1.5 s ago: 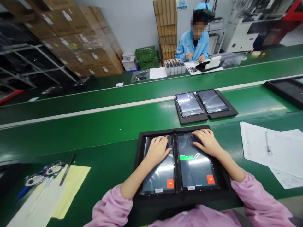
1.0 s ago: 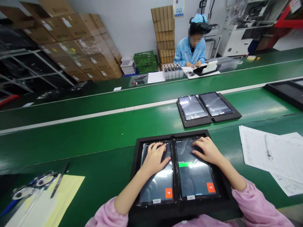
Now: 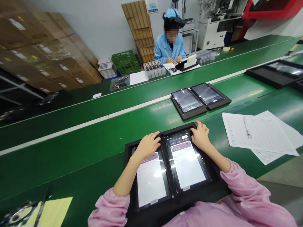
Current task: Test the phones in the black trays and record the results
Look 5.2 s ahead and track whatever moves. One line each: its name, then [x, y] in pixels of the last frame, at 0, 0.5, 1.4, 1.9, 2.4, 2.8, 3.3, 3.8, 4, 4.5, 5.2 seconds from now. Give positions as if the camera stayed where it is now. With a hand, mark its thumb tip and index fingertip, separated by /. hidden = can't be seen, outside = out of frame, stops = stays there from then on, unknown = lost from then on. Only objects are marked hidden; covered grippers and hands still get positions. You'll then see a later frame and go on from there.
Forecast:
left hand: [159, 143]/[161, 141] [159, 145]/[163, 142] [164, 147]/[162, 146] [160, 144]/[162, 145] [152, 142]/[154, 142] [155, 152]/[156, 142] [158, 155]/[159, 141] [159, 168]/[162, 145] [162, 167]/[163, 151] [162, 153]/[164, 152] [161, 148]/[164, 149]
right hand: [194, 135]/[191, 132] [195, 137]/[190, 133] [192, 133]/[186, 128] [179, 133]/[187, 130] [188, 142]/[190, 128] [189, 163]/[186, 157] [195, 152]/[191, 155] [198, 147]/[192, 146] [203, 147]/[196, 143] [205, 148]/[196, 143] [203, 146]/[194, 138]

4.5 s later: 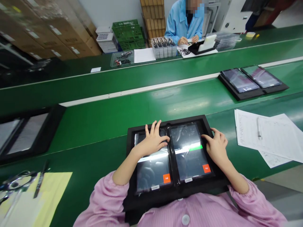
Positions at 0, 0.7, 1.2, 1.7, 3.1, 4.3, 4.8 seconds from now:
left hand: [166, 142]/[167, 141] [165, 137]/[167, 138] [164, 137]/[167, 139] [162, 135]/[167, 132] [179, 157]/[170, 156] [134, 182]/[124, 164] [138, 171]/[125, 152]
right hand: [211, 143]/[201, 137] [208, 140]/[199, 131] [209, 139]/[200, 131] [208, 142]/[198, 136] [175, 181]/[179, 174] [200, 174]/[197, 170] [201, 153]/[194, 148]

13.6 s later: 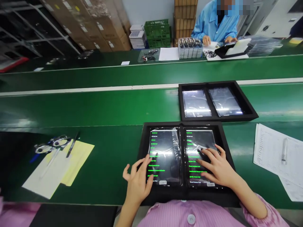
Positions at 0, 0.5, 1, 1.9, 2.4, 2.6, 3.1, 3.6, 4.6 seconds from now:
left hand: [150, 172]/[147, 156] [154, 167]/[150, 154] [155, 165]/[149, 151] [175, 141]/[173, 140] [169, 131]/[171, 133] [170, 126]/[172, 129] [168, 131]/[170, 132] [177, 128]/[179, 128] [173, 131]/[174, 129]
right hand: [202, 173]/[198, 162] [205, 159]/[203, 152] [203, 160]/[201, 151] [207, 134]/[205, 138] [214, 130]/[210, 135] [215, 128]/[213, 132] [218, 137]/[213, 132] [214, 132]/[213, 134] [212, 123]/[211, 126]

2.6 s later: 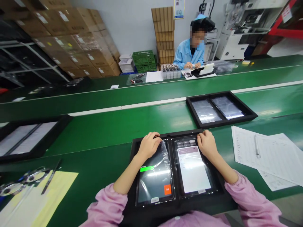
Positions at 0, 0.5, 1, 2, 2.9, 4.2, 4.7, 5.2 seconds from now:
left hand: [158, 139]/[161, 142] [156, 144]/[160, 145] [165, 140]/[168, 140] [162, 144]/[164, 141] [162, 155]/[165, 140] [166, 161]/[168, 152] [164, 147]/[167, 149] [159, 146]/[165, 145]
right hand: [199, 135]/[198, 139] [203, 142]/[199, 139] [199, 139]/[199, 141] [195, 131]/[196, 134] [194, 160]/[195, 135] [207, 153]/[201, 147] [207, 152]/[201, 144] [207, 151]/[200, 143]

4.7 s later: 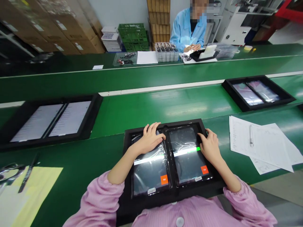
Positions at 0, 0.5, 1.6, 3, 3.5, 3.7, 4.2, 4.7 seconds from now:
black foam tray with two tablets: [169, 161] [169, 161] [169, 161] [165, 124] [162, 106] stops
black foam tray with two tablets: [54, 120] [54, 120] [54, 120] [54, 120] [80, 122] [86, 123] [81, 129] [151, 176]
left hand: [161, 138]/[164, 140] [155, 137]/[161, 136] [165, 145]/[163, 136] [170, 144]/[173, 130] [151, 127]/[139, 119] [140, 131]/[132, 125] [140, 136]/[135, 132] [138, 174]/[139, 160]

